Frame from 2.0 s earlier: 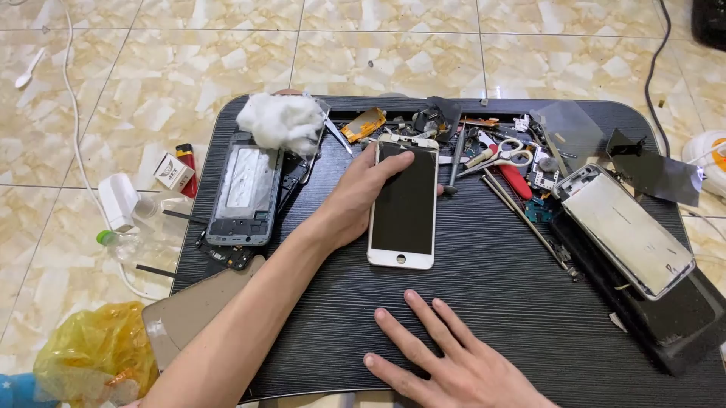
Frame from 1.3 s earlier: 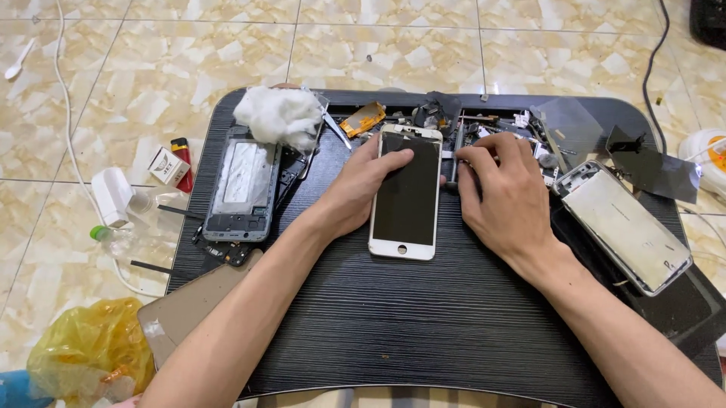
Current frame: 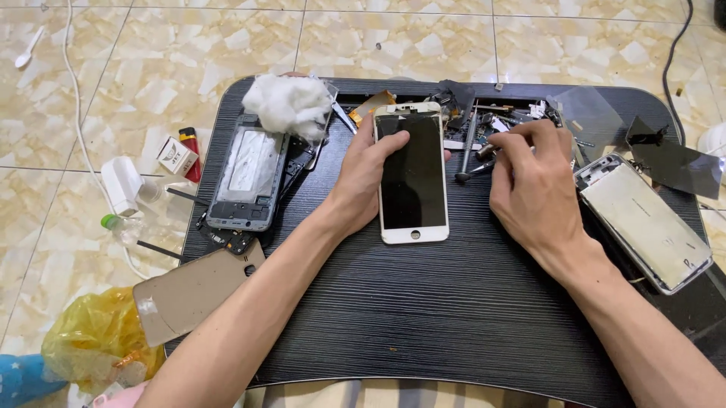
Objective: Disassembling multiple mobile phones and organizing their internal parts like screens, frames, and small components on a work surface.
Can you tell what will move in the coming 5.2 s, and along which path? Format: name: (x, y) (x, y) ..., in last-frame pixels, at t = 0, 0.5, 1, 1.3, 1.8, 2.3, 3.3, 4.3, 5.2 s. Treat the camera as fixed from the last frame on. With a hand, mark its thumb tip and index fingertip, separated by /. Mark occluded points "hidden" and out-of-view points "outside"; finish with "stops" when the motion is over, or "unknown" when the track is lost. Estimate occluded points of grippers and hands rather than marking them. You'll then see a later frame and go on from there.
left hand: (416, 133)/(411, 116) (413, 147)/(407, 125) (416, 153)/(411, 125) (399, 158)/(402, 131) (396, 164)/(405, 130) (400, 162)/(407, 129) (401, 164)/(415, 131) (403, 163)/(413, 132) (404, 164)/(419, 135)
right hand: (507, 154)/(489, 142) (512, 143)/(511, 138) (504, 128)/(511, 131) (504, 132)/(514, 135) (496, 139)/(511, 144) (509, 131)/(521, 135) (512, 115)/(495, 99) (520, 111)/(520, 105) (512, 135)/(517, 120)

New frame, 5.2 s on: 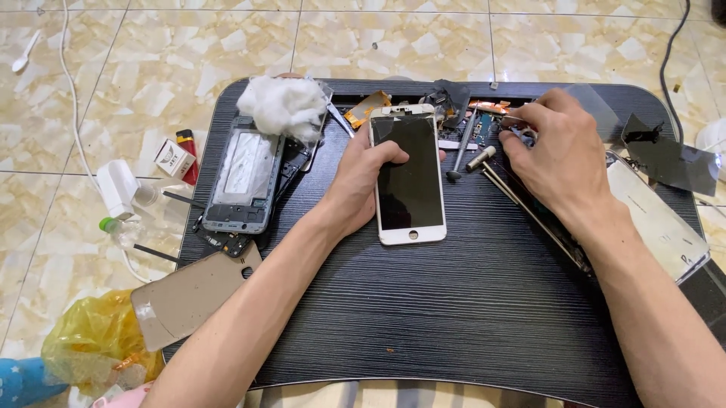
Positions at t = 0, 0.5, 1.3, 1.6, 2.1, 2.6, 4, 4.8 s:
white phone screen: (408, 175) (409, 175) (408, 175) (408, 174) (408, 175) (409, 179) (405, 194) (403, 227)
left hand: (399, 161)/(414, 132) (399, 161)/(414, 131) (398, 161)/(416, 134) (399, 161)/(416, 131) (399, 161)/(417, 133) (401, 165)/(409, 134) (413, 167)/(394, 134) (418, 189)/(398, 146)
right hand: (508, 130)/(513, 116) (515, 126)/(509, 114) (515, 128)/(513, 113) (515, 128)/(516, 121) (518, 129)/(518, 116) (513, 135)/(516, 121) (521, 117)/(511, 114) (465, 146)/(450, 145)

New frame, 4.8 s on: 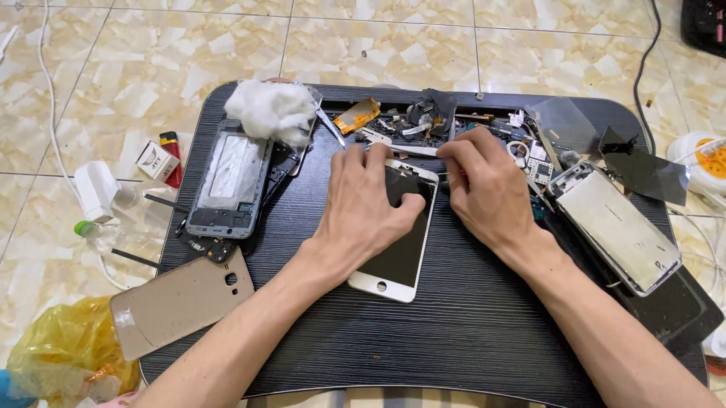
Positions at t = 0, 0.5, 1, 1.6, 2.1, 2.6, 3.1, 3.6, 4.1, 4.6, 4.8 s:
grey phone frame: (230, 178) (230, 178) (238, 162) (218, 182) (296, 165) (380, 163) (390, 138) (389, 144) (382, 143) (375, 143) (358, 128)
left hand: (409, 195)/(390, 153) (383, 172)/(361, 141) (297, 178)/(239, 127) (259, 179)/(175, 136) (339, 178)/(282, 114) (410, 182)/(367, 88) (386, 118)/(393, 108) (368, 112)/(411, 107) (334, 99)/(392, 94) (376, 148)/(378, 102) (358, 136)/(353, 88)
right hand: (454, 155)/(440, 154) (451, 154)/(439, 153) (450, 158)/(444, 153) (452, 160)/(444, 154) (454, 160)/(445, 152) (467, 154)/(462, 146) (463, 147)/(463, 141) (457, 147)/(458, 141) (450, 152)/(450, 145) (450, 152)/(444, 149) (447, 154)/(441, 150)

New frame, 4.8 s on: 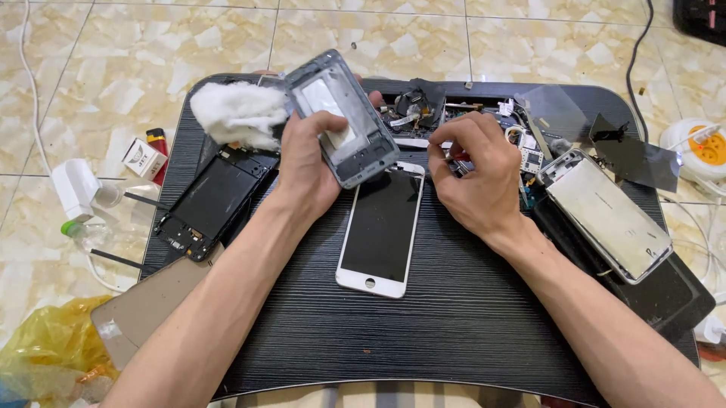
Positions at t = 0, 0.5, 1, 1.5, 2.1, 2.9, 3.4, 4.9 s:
grey phone frame: (340, 119) (340, 110) (365, 101) (367, 109) (366, 111) stops
left hand: (343, 128)/(337, 78) (338, 106)/(335, 75) (369, 119)/(385, 76) (375, 153)/(388, 85) (369, 152)/(386, 84) (357, 125)/(388, 90) (346, 113)/(387, 88) (361, 137)/(392, 92)
right hand: (435, 143)/(429, 139) (438, 144)/(437, 136) (433, 141)/(444, 129) (419, 148)/(421, 138) (418, 147)/(428, 129) (438, 135)/(456, 119) (437, 139)/(455, 119) (428, 147)/(441, 127)

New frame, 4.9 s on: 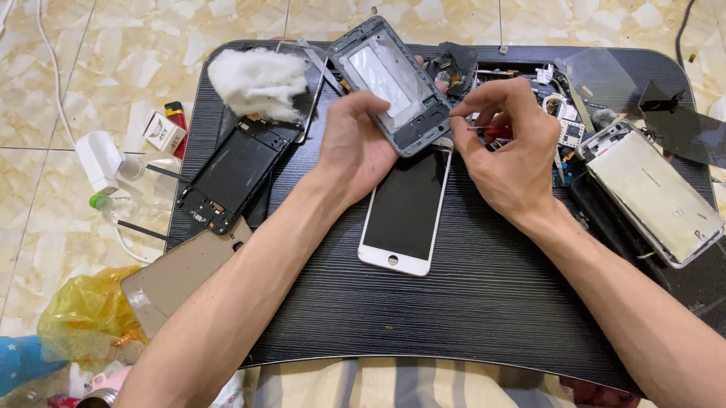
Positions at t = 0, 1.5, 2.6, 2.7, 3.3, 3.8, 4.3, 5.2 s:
grey phone frame: (390, 87) (396, 86) (400, 86) (400, 86) (400, 90) (409, 105) (413, 109) (420, 122)
left hand: (383, 110)/(418, 61) (392, 124)/(412, 54) (393, 126)/(421, 58) (395, 125)/(408, 70) (393, 115)/(427, 61) (389, 82)/(432, 74) (401, 96)/(414, 75) (411, 98)/(422, 76)
right hand: (456, 121)/(472, 99) (467, 117)/(478, 96) (464, 117)/(477, 98) (465, 116)/(478, 99) (460, 121)/(477, 107) (460, 117)/(477, 108) (462, 109)/(480, 102) (435, 79)/(450, 64)

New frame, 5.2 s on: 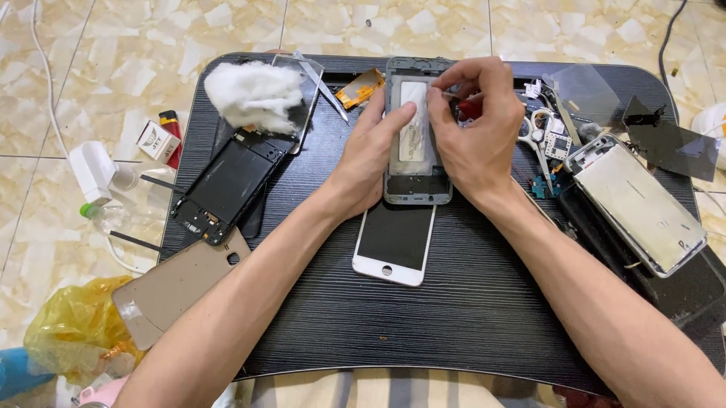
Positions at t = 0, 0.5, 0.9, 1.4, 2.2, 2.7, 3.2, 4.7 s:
grey phone frame: (417, 131) (417, 138) (416, 140) (417, 141) (386, 116) (390, 128) (382, 125) (396, 137)
grey precision screwdriver: hidden hidden hidden hidden (463, 124) (463, 124) (454, 137) (454, 84)
left hand: (409, 108)/(419, 88) (412, 106)/(412, 98) (411, 107)/(414, 107) (408, 108)/(414, 112) (370, 84)/(376, 89) (375, 89)/(381, 95) (364, 91)/(369, 91) (379, 104)/(387, 111)
right hand: (432, 90)/(447, 77) (422, 103)/(444, 87) (418, 106)/(440, 94) (420, 112)/(442, 94) (501, 111)/(491, 78) (505, 121)/(499, 107) (457, 146)/(450, 144) (458, 83)/(505, 50)

